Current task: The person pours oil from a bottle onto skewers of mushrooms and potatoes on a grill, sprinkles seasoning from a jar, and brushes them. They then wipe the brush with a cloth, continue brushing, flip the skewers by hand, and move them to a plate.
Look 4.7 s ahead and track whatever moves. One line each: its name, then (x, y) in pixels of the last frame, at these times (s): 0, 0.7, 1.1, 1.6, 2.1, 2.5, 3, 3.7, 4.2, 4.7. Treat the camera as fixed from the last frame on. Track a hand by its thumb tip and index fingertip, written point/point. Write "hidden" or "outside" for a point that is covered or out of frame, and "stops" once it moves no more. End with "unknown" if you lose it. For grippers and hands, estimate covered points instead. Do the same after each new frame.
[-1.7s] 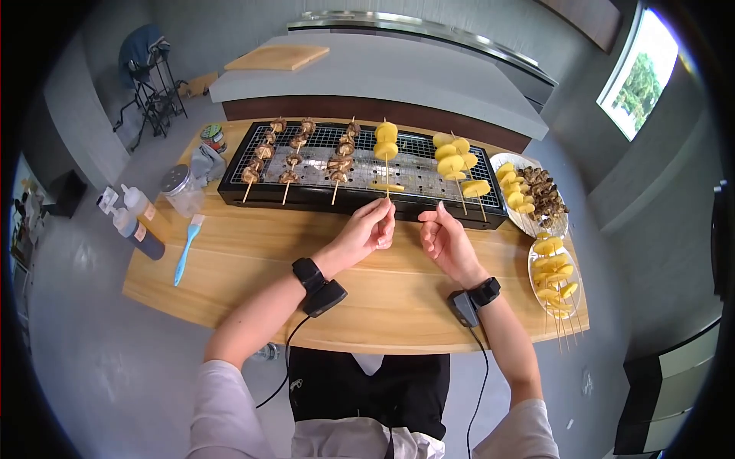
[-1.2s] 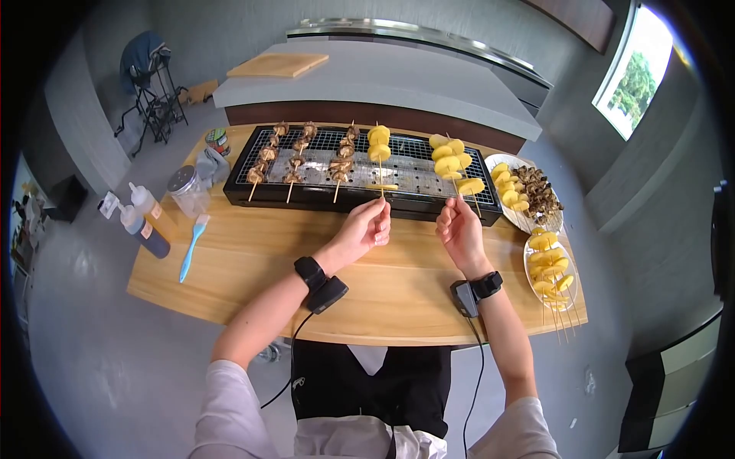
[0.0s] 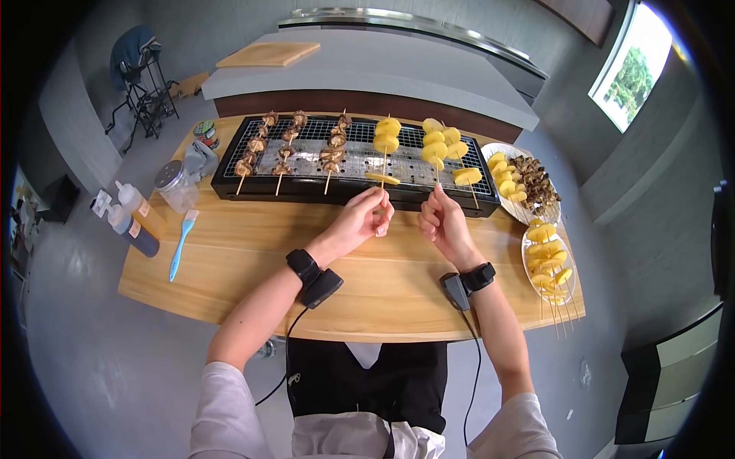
potato slice skewer: (386, 148) (387, 149) (387, 149) (387, 148) (387, 148) (387, 148) (387, 148) (386, 147) (393, 136) (394, 131)
potato slice skewer: (434, 147) (418, 150) (421, 147) (426, 148) (416, 146) (431, 140) (437, 146) stops
left hand: (381, 192)/(381, 206) (382, 193)/(385, 205) (380, 192)/(387, 205) (382, 194)/(388, 206) (338, 179)/(355, 202) (326, 178)/(338, 203) (328, 186)/(334, 203) stops
right hand: (441, 183)/(441, 210) (440, 186)/(438, 207) (439, 186)/(440, 208) (436, 186)/(434, 211) (430, 192)/(418, 208) (441, 189)/(432, 204) (437, 190)/(427, 205) (390, 183)/(373, 197) (410, 158)/(415, 175) (405, 138)/(415, 145)

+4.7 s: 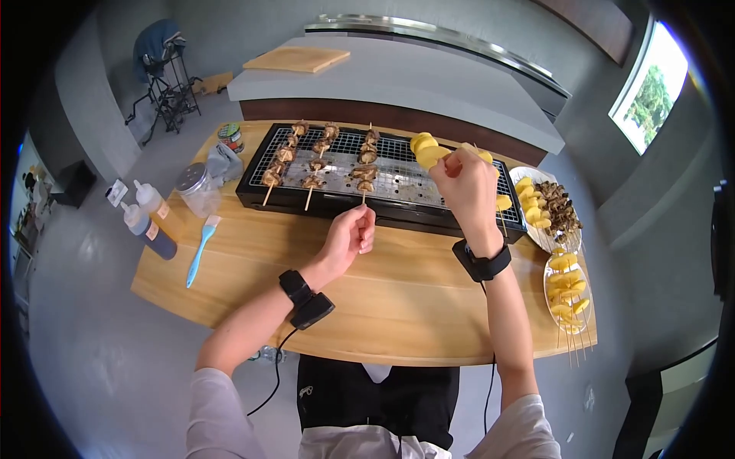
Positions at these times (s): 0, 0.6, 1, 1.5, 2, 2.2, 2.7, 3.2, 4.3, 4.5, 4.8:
potato slice skewer: (428, 153) (427, 160) (428, 165) (429, 172) (429, 178) (429, 179) (431, 174) (427, 170) (416, 164) stops
mushroom skewer: (367, 163) (367, 161) (366, 161) (366, 162) (368, 163) (368, 163) (367, 162) (371, 161) (373, 161) (375, 162) (385, 165)
left hand: (364, 206)/(369, 224) (362, 204)/(368, 223) (361, 205)/(369, 222) (361, 205)/(368, 223) (361, 205)/(367, 222) (361, 205)/(367, 223) (360, 205)/(372, 217) (370, 211)/(381, 213) (359, 204)/(358, 219) (356, 200)/(363, 220) (322, 188)/(336, 218)
right hand: (443, 163)/(452, 171) (431, 195)/(441, 207) (431, 203)/(435, 214) (425, 217)/(426, 239) (424, 224)/(431, 252) (423, 227)/(432, 253) (429, 213)/(426, 238) (429, 209)/(428, 234) (430, 205)/(421, 227) (430, 205)/(418, 226) (446, 200)/(431, 229)

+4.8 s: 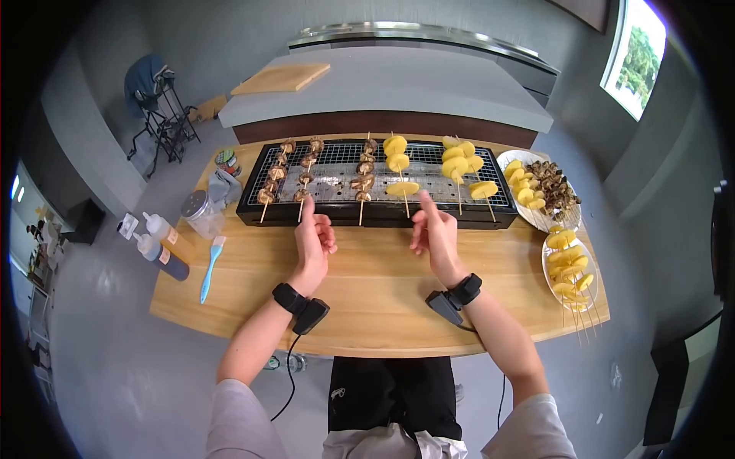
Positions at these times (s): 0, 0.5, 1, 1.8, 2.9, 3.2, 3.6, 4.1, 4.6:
potato slice skewer: (455, 163) (455, 161) (449, 161) (447, 162) (436, 165) (432, 166) (437, 166) stops
mushroom skewer: (307, 170) (307, 168) (327, 167) stops
left hand: (309, 199)/(327, 225) (300, 205)/(312, 220) (312, 203)/(323, 219) (360, 216)/(370, 229) (356, 215)/(360, 229) stops
right hand: (425, 194)/(416, 223) (469, 197)/(452, 214) (452, 196)/(438, 209) (444, 200)/(436, 218) (440, 205)/(437, 227) (440, 209)/(435, 228) (441, 208)/(434, 227) (518, 211)/(494, 220) (489, 203)/(492, 219)

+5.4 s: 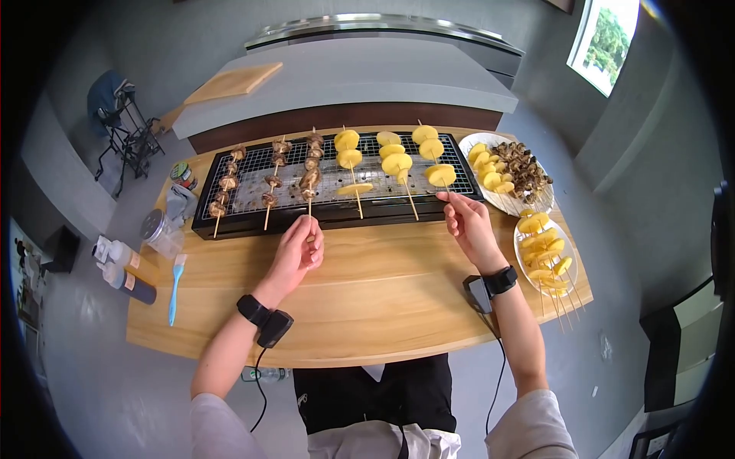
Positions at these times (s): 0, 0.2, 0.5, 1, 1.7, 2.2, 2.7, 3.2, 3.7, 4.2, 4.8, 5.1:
potato slice skewer: (395, 158) (395, 158) (395, 158) (395, 158) (395, 158) (395, 158) (395, 158) (395, 158) (395, 158) (395, 157) (404, 154) (410, 155)
potato slice skewer: (433, 153) (432, 153) (440, 153) (438, 153) (424, 158) (441, 156) (445, 158) (451, 160) stops
mushroom skewer: (312, 166) (320, 167) (322, 167) (315, 164) (314, 166) (298, 167) (306, 169) stops
mushroom skewer: (276, 172) (276, 172) (276, 172) (276, 172) (276, 172) (276, 172) (276, 172) (276, 172) (275, 172) (255, 175) (271, 169) (273, 170)
left hand: (307, 218)/(312, 233) (308, 218)/(314, 233) (309, 217)/(318, 233) (304, 216)/(309, 233) (307, 218)/(313, 231) (297, 216)/(305, 228) (301, 218)/(305, 234) (289, 210)/(305, 231) (262, 209)/(283, 229) (242, 214)/(269, 231) (256, 213)/(265, 235) (259, 214)/(270, 231)
right hand: (454, 194)/(438, 197) (453, 194)/(437, 197) (456, 194)/(442, 197) (454, 195)/(443, 197) (455, 196)/(440, 200) (458, 194)/(445, 196) (458, 196)/(446, 195) (457, 195)/(444, 196) (426, 205)/(410, 220) (422, 203)/(407, 202) (424, 205)/(411, 202) (431, 200)/(416, 198)

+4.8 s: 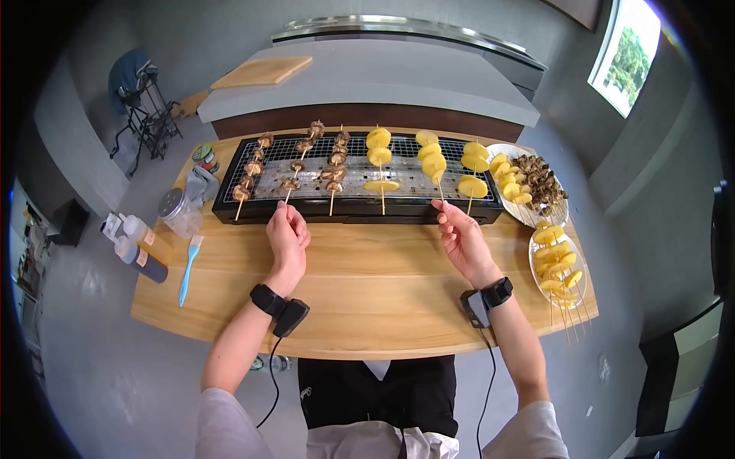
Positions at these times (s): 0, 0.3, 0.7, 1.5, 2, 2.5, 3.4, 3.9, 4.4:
mushroom skewer: (300, 158) (302, 160) (304, 160) (303, 160) (304, 159) (304, 160) (279, 164) stops
left hand: (282, 200)/(289, 222) (285, 202)/(294, 220) (284, 201)/(297, 219) (284, 201)/(296, 218) (284, 199)/(297, 219) (282, 200)/(296, 220) (282, 201)/(291, 216) (227, 205)/(250, 222) (239, 202)/(249, 218)
right hand: (449, 207)/(435, 203) (456, 203)/(441, 200) (453, 205)/(438, 203) (454, 205)/(439, 201) (455, 205)/(438, 202) (455, 201)/(438, 200) (462, 202)/(448, 203) (476, 201)/(463, 206) (477, 201)/(469, 205)

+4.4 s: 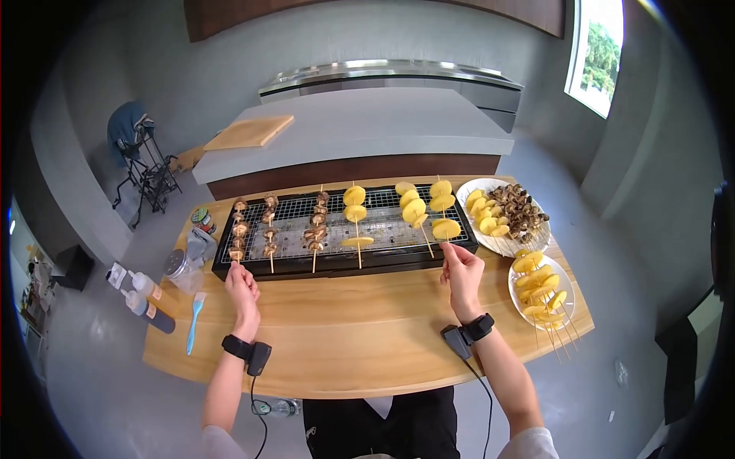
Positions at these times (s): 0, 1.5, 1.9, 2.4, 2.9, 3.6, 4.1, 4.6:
potato slice skewer: (443, 208) (431, 210) (431, 210) (428, 207) (498, 180) (497, 200) (482, 204) (476, 208)
left hand: (233, 262)/(243, 276) (352, 268)/(363, 291) (371, 249)/(377, 266) (370, 258)/(378, 273) (375, 268)/(380, 281) stops
right hand: (446, 244)/(440, 248) (433, 247)/(419, 255) (426, 248)/(422, 262) (454, 239)/(441, 250) (527, 213)/(517, 214) (519, 220)/(514, 223) (495, 219)/(501, 221) (421, 238)/(427, 251)

